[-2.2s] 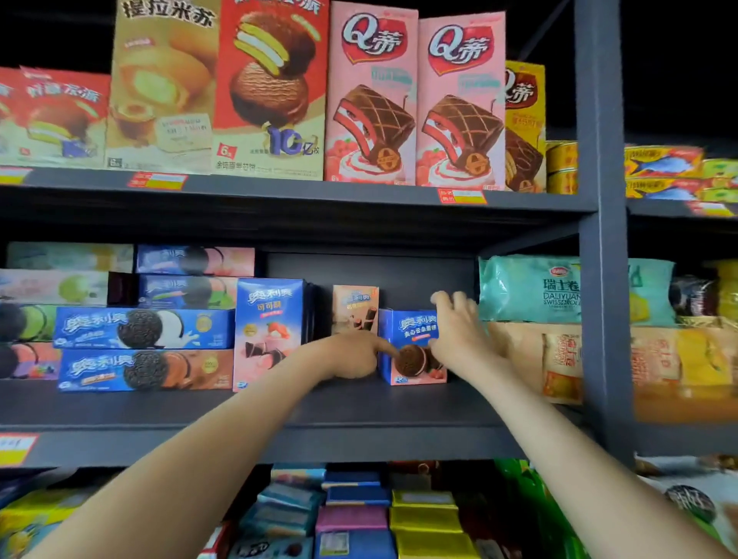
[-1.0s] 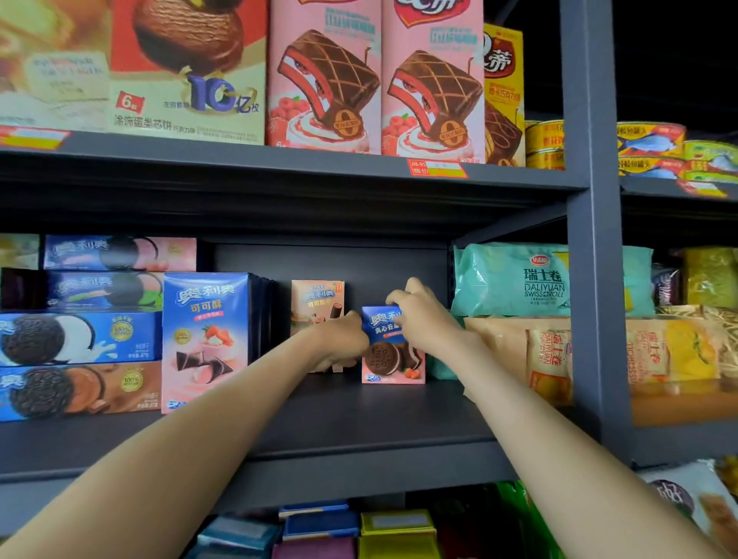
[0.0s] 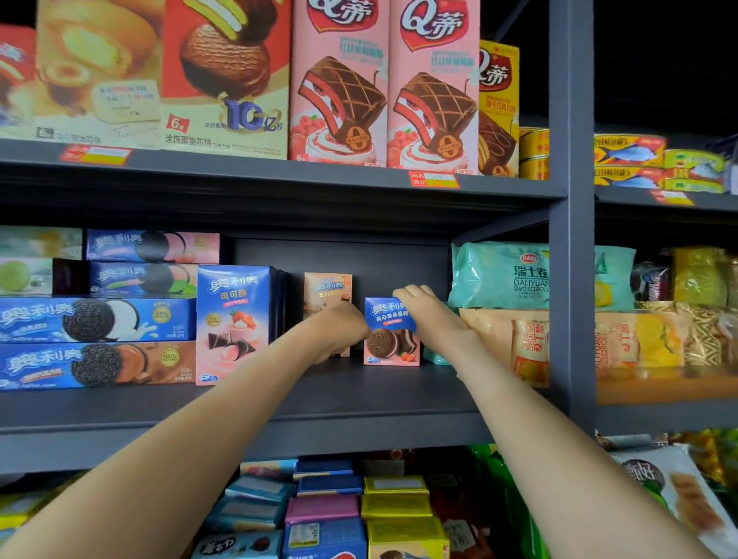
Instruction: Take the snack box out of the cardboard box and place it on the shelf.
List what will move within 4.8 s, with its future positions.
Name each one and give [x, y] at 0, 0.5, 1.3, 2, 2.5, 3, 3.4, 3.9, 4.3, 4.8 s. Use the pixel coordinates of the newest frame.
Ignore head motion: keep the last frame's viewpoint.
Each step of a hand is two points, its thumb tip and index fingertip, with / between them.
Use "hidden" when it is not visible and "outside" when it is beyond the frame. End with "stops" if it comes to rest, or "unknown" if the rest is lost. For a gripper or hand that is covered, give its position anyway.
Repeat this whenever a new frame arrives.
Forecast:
blue and pink Oreo cake box: [392, 332] [386, 330] [369, 349] stops
left hand: [360, 334]/[362, 327] [375, 350]/[373, 341] [242, 421]/[250, 423] outside unknown
right hand: [412, 321]/[394, 291] [410, 321]/[389, 291] [260, 416]/[252, 411] outside unknown

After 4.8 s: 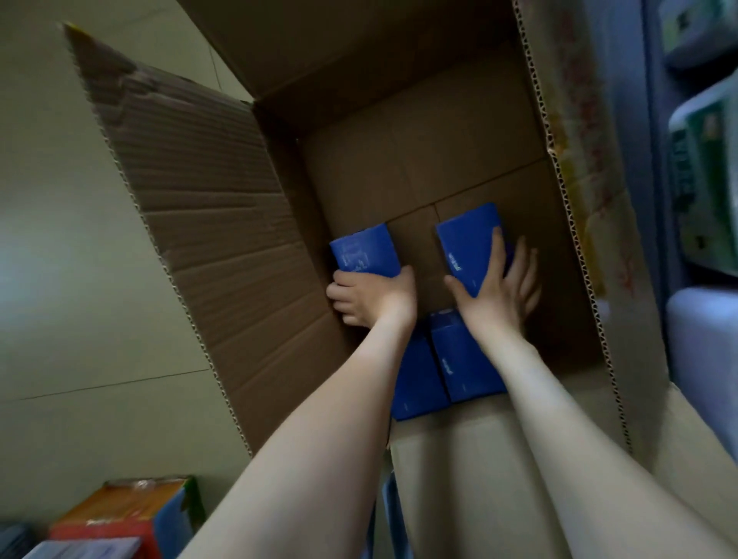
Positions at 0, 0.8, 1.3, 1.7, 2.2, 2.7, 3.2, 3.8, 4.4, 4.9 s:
blue and pink Oreo cake box: [368, 260] [418, 271] hidden hidden hidden hidden hidden hidden hidden hidden
blue and brown Oreo cake box: [474, 247] [512, 244] stops
left hand: [406, 266]/[339, 271] [415, 308]/[416, 264] unknown
right hand: [447, 277]/[504, 227] [424, 269]/[475, 265] unknown

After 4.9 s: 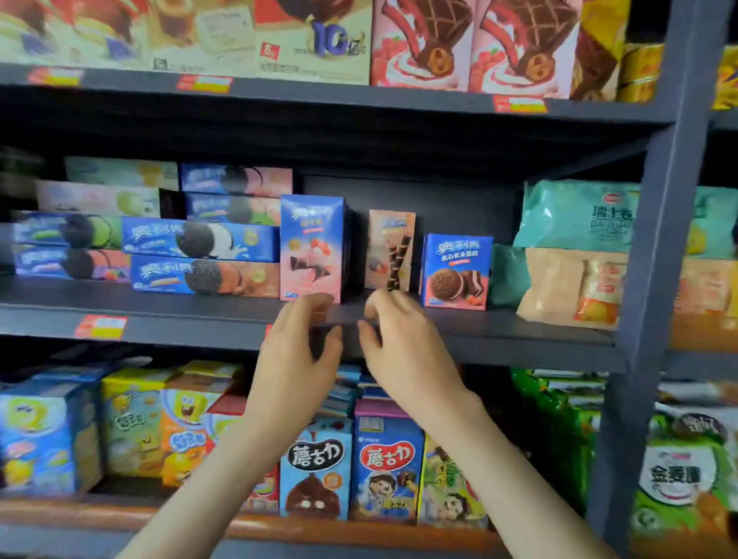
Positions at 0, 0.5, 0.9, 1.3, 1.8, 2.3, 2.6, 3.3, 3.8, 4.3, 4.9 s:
blue and pink Oreo cake box: outside outside outside outside outside outside outside outside outside [194, 421] [408, 256]
left hand: [336, 324]/[334, 299] outside outside outside outside outside outside outside outside [169, 440]/[180, 423] [396, 257]/[387, 265]
right hand: [366, 317]/[369, 320] outside outside outside outside outside outside outside outside/[201, 529] [188, 424]/[243, 353] [416, 239]/[432, 209]

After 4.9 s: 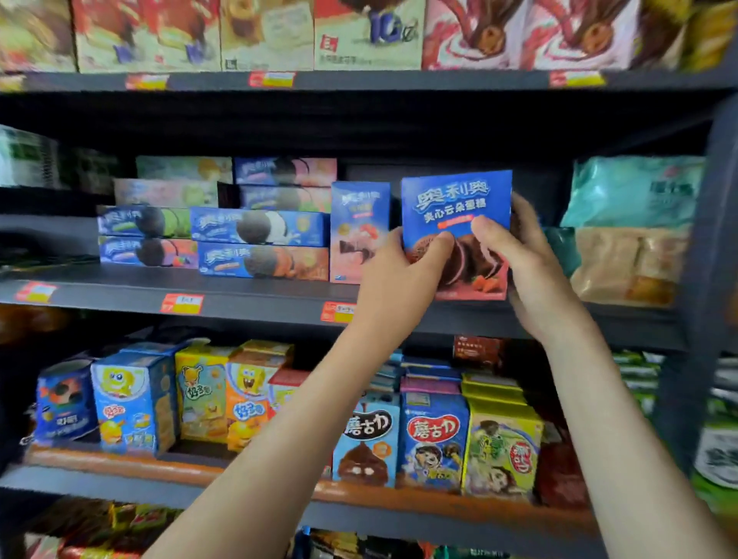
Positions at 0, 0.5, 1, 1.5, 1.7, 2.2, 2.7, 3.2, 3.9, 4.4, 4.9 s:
blue and pink Oreo cake box: [457, 235] [509, 257] stops
left hand: [445, 236]/[437, 244] [498, 245]/[484, 253] [493, 254]/[484, 244] [456, 256]/[454, 242] [412, 309]/[419, 298] outside outside outside outside outside outside/[262, 536]
right hand: [467, 217]/[478, 190] [512, 252]/[519, 230] [505, 263]/[517, 238] [517, 250]/[542, 222] [419, 317]/[419, 298] outside outside outside outside outside outside/[249, 524]

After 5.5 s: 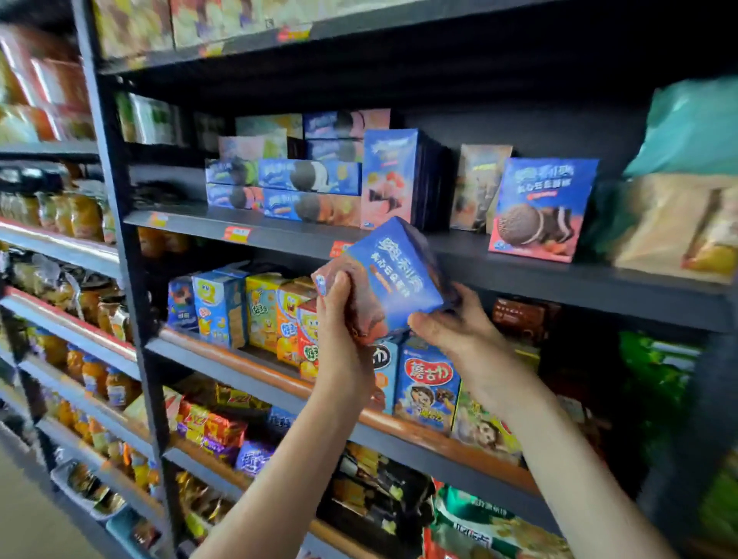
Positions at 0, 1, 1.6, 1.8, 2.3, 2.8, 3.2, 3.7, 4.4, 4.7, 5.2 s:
blue and brown Oreo cake box: [386, 282] [469, 105] [594, 99] [602, 102] [584, 106] [554, 114] [563, 116] [557, 115] [543, 115] stops
left hand: [351, 276]/[359, 273] [433, 125]/[427, 105] [493, 113]/[510, 124] [525, 145]/[523, 147] [504, 115]/[509, 141] [499, 105]/[532, 124] [497, 107]/[529, 127] [499, 104]/[531, 126] [468, 185]/[475, 168] [371, 319]/[378, 310] [249, 509]/[254, 502]
right hand: [403, 334]/[419, 285] [488, 110]/[529, 58] [607, 82]/[670, 55] [618, 81]/[674, 64] [592, 90]/[661, 58] [584, 112]/[609, 72] [584, 142]/[577, 151] [581, 143]/[572, 155] [509, 170]/[510, 155] [381, 306]/[380, 298] [253, 500]/[253, 493]

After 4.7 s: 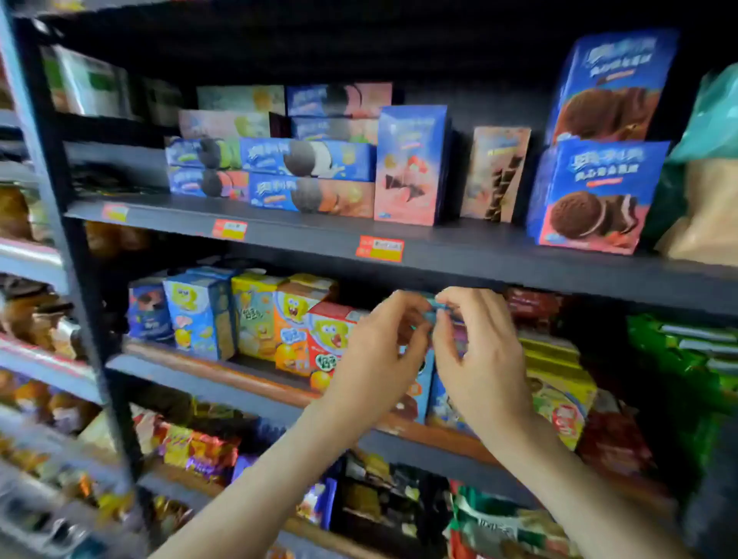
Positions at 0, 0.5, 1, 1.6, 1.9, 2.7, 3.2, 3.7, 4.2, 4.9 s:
blue and brown Oreo cake box: hidden outside outside outside outside outside outside [296, 406] [327, 296] [559, 109]
left hand: [426, 327]/[431, 315] [267, 544]/[270, 534] outside outside outside outside [252, 552]/[231, 549] [273, 399]/[268, 405] [294, 290]/[298, 287] [551, 59]/[518, 95]
right hand: [443, 312]/[437, 301] [272, 534]/[269, 525] outside outside outside outside [256, 546]/[272, 491] [299, 409]/[304, 378] [324, 287]/[345, 245] [614, 51]/[617, 22]

